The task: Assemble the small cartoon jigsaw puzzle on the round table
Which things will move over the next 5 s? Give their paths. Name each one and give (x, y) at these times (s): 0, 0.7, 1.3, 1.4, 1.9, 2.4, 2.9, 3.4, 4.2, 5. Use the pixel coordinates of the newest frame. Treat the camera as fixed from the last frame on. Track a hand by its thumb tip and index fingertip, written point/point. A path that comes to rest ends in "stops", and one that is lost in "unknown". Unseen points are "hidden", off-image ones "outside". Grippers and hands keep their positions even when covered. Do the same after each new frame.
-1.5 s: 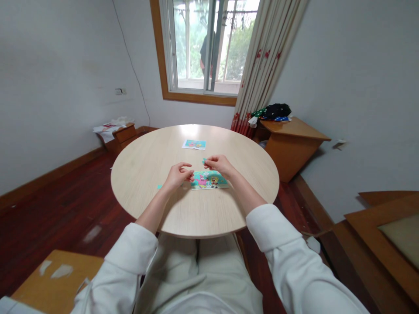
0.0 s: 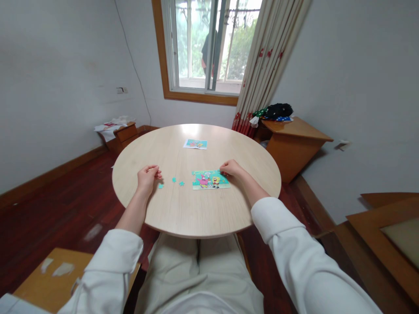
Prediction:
small turquoise jigsaw piece: (161, 187) (161, 187) (161, 187) (161, 187) (161, 187) (161, 187) (161, 187) (163, 181) (167, 174) (163, 181)
left hand: (159, 167)/(157, 167) (159, 167)/(157, 167) (159, 167)/(157, 166) (159, 167)/(157, 167) (159, 167)/(157, 167) (156, 165)/(156, 168) (164, 181)/(162, 179) (168, 182)/(165, 179) (167, 173)/(168, 175) (166, 183)/(163, 180)

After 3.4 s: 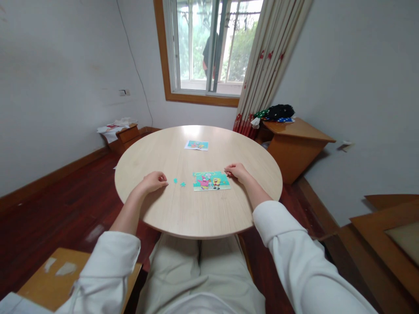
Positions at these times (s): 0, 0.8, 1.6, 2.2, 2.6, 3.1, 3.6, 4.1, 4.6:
small turquoise jigsaw piece: (164, 184) (168, 177) (164, 183) (167, 176) (186, 171) (190, 173) (200, 171) (223, 173) (221, 172)
left hand: (169, 184)/(166, 182) (168, 176)/(170, 178) (167, 185)/(164, 183) (171, 178)/(168, 176) (190, 176)/(186, 170) (192, 176)/(186, 173) (188, 169)/(182, 172) (210, 195)/(212, 191) (215, 198)/(213, 186)
right hand: (223, 170)/(227, 169) (222, 172)/(226, 171) (223, 171)/(226, 171) (223, 168)/(226, 168) (195, 171)/(194, 169) (189, 176)/(193, 177) (200, 173)/(198, 170) (221, 171)/(225, 172) (219, 171)/(221, 171)

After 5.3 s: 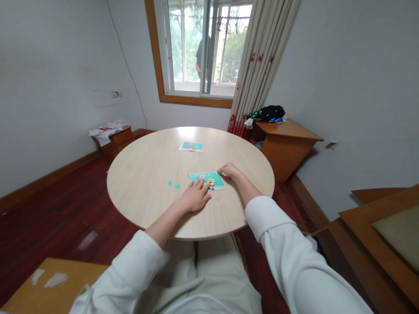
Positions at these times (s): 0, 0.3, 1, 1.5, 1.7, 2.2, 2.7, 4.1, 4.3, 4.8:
small turquoise jigsaw piece: (177, 186) (177, 186) (177, 186) (177, 186) (177, 186) (177, 186) (176, 182) (178, 165) (177, 160) (178, 159)
left hand: (211, 195)/(210, 184) (211, 194)/(210, 184) (212, 195)/(211, 184) (208, 182)/(209, 181) (185, 174)/(187, 176) (176, 182)/(179, 182) (174, 183)/(177, 182) (182, 163)/(179, 163) (179, 159)/(178, 157) (181, 158)/(178, 159)
right hand: (217, 174)/(219, 173) (216, 173)/(218, 173) (217, 173)/(219, 173) (218, 170)/(219, 171) (220, 165)/(221, 167) stops

